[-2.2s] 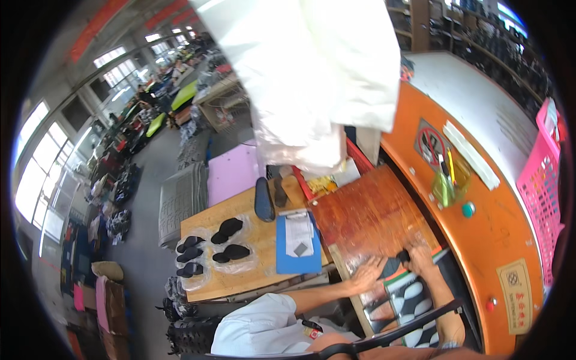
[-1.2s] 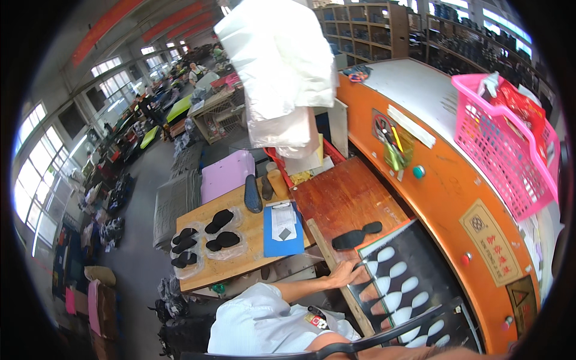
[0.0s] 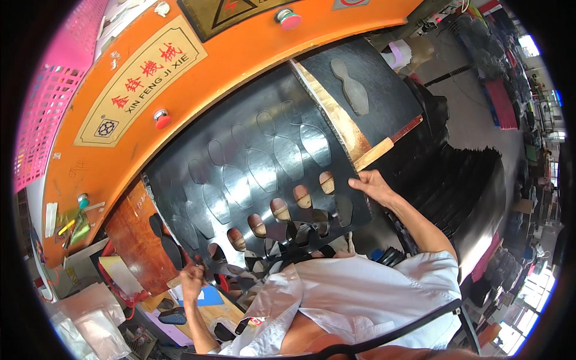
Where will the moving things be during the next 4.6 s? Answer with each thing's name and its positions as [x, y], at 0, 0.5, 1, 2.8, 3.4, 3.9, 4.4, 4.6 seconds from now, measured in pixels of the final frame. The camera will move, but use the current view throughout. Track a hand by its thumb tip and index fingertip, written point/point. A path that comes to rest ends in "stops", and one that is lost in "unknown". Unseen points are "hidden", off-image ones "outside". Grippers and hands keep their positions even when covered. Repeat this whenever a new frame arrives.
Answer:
black rubber sheet with cut-outs: [252, 166] [253, 164] [256, 163] [238, 157] [234, 156] [236, 157] [233, 158] [232, 160]
bunch of black insole cut-outs: hidden hidden [281, 128] [277, 191] [279, 175] [272, 159] [269, 161] [265, 158]
left hand: [199, 265]/[201, 271] [319, 175]/[322, 142] [293, 125]/[300, 123] [269, 204]/[278, 169] [273, 178]/[278, 160] [275, 162]/[273, 152] [271, 166]/[274, 151] [272, 157]/[269, 148]
right hand: [348, 177]/[363, 186] [336, 166]/[338, 170] [332, 154]/[327, 164] [289, 186]/[285, 187] [292, 170]/[293, 167] [290, 165]/[290, 165] [285, 163]/[280, 170] [283, 167]/[284, 180]

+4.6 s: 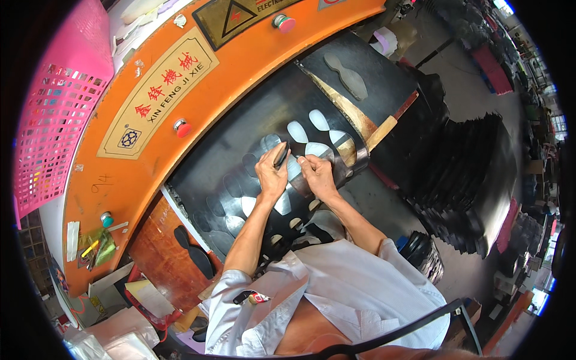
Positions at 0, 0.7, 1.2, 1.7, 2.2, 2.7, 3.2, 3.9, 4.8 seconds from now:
black rubber sheet with cut-outs: [250, 162] [267, 179] [266, 167] [254, 155] [254, 153] [264, 156] [248, 162] [242, 174] [259, 160]
bunch of black insole cut-outs: [282, 155] [256, 145] [228, 148] [274, 193] [279, 197] [208, 171] [263, 214] [188, 214] [199, 191]
left hand: [288, 152]/[283, 144] [271, 141]/[271, 138] [247, 137]/[244, 133] [263, 190]/[271, 171] [277, 217]/[280, 175] [215, 166]/[225, 155] [262, 229]/[263, 193] [196, 213]/[191, 195] [210, 194]/[216, 191]
right hand: [300, 160]/[303, 172] [291, 153]/[294, 152] [289, 155]/[296, 149] [294, 196]/[302, 189] [290, 192]/[291, 191] [296, 184]/[298, 182] [276, 214]/[272, 213] [264, 227]/[264, 222] [278, 193]/[277, 195]

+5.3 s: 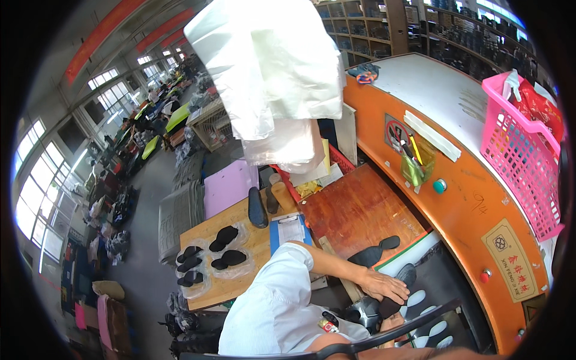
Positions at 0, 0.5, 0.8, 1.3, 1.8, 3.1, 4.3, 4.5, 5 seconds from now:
black rubber sheet with cut-outs: [436, 310] [437, 316] [439, 316] [448, 312] [442, 315] [443, 295] stops
bunch of black insole cut-outs: [396, 292] [389, 299] [399, 295] [419, 236] [414, 224] [412, 294] [381, 251] [368, 254] [373, 254]
left hand: [382, 302]/[400, 304] [365, 311]/[402, 304] [380, 302]/[403, 299] [416, 242]/[413, 248] [413, 232]/[413, 236] [418, 280]/[420, 277] [371, 262]/[369, 256] [362, 263]/[358, 257] [362, 272]/[364, 247]
right hand: [384, 309]/[385, 308] [390, 312]/[390, 306] [389, 312]/[384, 307] [398, 313]/[408, 311] [384, 290]/[383, 294] [411, 303]/[424, 292] [393, 242]/[387, 249] [392, 252]/[398, 244] [387, 256]/[387, 243]

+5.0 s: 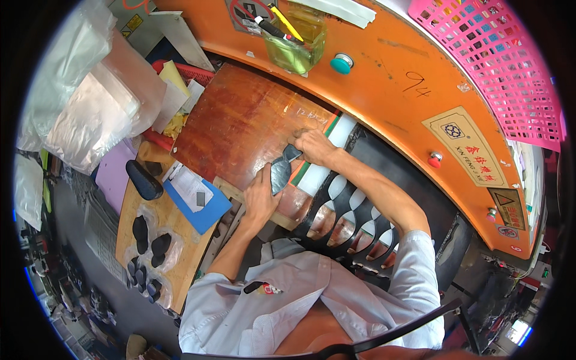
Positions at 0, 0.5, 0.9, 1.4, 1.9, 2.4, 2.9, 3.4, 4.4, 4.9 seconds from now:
black rubber sheet with cut-outs: [387, 211] [387, 211] [405, 218] [408, 220] [411, 223] [394, 221] [390, 215] [391, 196] [408, 182] [393, 198]
grey sole-shaped cutting die: [454, 246] [454, 246] [454, 246] [447, 248] [453, 248] [398, 197] [371, 172] [382, 159] stops
wooden sliding press tray: [243, 126] [243, 126] [243, 126] [243, 126] [243, 126] [243, 126] [243, 126] [247, 120] [265, 103] [259, 122]
left hand: [281, 190]/[267, 162] [278, 191]/[262, 164] [302, 214]/[297, 209] [295, 209]/[292, 214] [296, 208]/[292, 217] [292, 223]/[289, 231] [294, 227]/[290, 235] [307, 200]/[303, 205] [335, 148]/[327, 155] [319, 175]/[317, 166]
right hand: [300, 157]/[293, 144] [289, 155]/[284, 148] [390, 197]/[396, 190] [432, 259]/[442, 260] [436, 248]/[445, 248] [374, 204]/[396, 193] [343, 184]/[365, 171] [388, 188]/[397, 184] [396, 208]/[406, 204] [390, 226]/[395, 226]

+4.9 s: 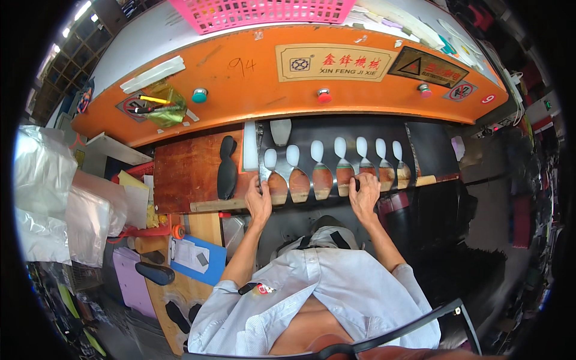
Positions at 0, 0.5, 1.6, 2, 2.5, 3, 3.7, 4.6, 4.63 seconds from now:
black rubber sheet with cut-outs: [330, 153] [335, 175] [329, 154] [320, 129] [323, 128] [321, 141] [338, 163] [332, 150] [334, 147]
grey sole-shaped cutting die: [281, 130] [281, 158] [297, 129] [297, 129] [297, 129] [297, 129] [317, 151] [320, 126] [320, 126]
wooden sliding press tray: [191, 173] [195, 189] [185, 179] [187, 164] [187, 163] [184, 178] [201, 181] [188, 173] [184, 178]
left hand: [263, 180]/[260, 176] [272, 180]/[270, 168] [291, 201]/[284, 197] [290, 160]/[283, 165] [286, 152]/[280, 156] [286, 177]/[284, 180] [298, 186]/[288, 168] [298, 192]/[294, 187] [296, 186]/[293, 182]
right hand: [351, 177]/[355, 173] [276, 182]/[289, 160] [387, 125]/[386, 125] [422, 98]/[419, 100] [369, 147]/[374, 142] [373, 163]/[377, 158] [320, 173]/[323, 163] [391, 117]/[394, 114] [407, 109]/[408, 109]

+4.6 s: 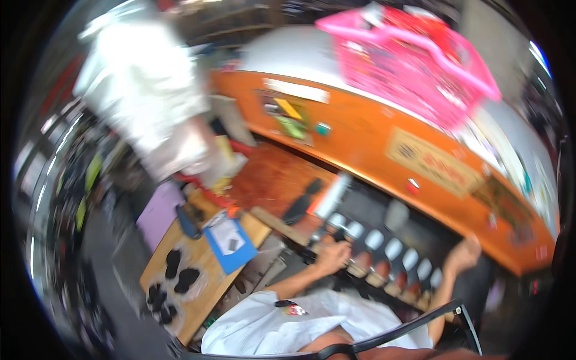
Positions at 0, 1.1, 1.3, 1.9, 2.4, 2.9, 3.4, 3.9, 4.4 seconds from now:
black rubber sheet with cut-outs: [396, 238] [399, 233] [394, 242] [407, 253] [407, 253] [403, 243] [428, 234] [418, 240] [408, 262]
grey sole-shaped cutting die: [397, 214] [397, 214] [397, 214] [382, 241] [393, 254] [405, 231] stops
wooden sliding press tray: [270, 182] [280, 179] [278, 182] [275, 197] [275, 197] [278, 184] [298, 171] [287, 174] [279, 190]
left hand: [347, 250]/[347, 246] [359, 227]/[355, 229] [351, 241]/[348, 241] [362, 255]/[366, 239] [357, 262]/[359, 243] [357, 268]/[357, 263] [378, 237]/[375, 238] [382, 234]/[374, 235] [361, 266]/[363, 260]
right hand: [470, 238]/[472, 238] [415, 268]/[418, 264] [409, 281]/[412, 278] [365, 257]/[385, 247] [378, 270]/[400, 258] [462, 244]/[461, 246] [443, 258]/[445, 257] [418, 265]/[421, 262] [403, 265]/[424, 258]

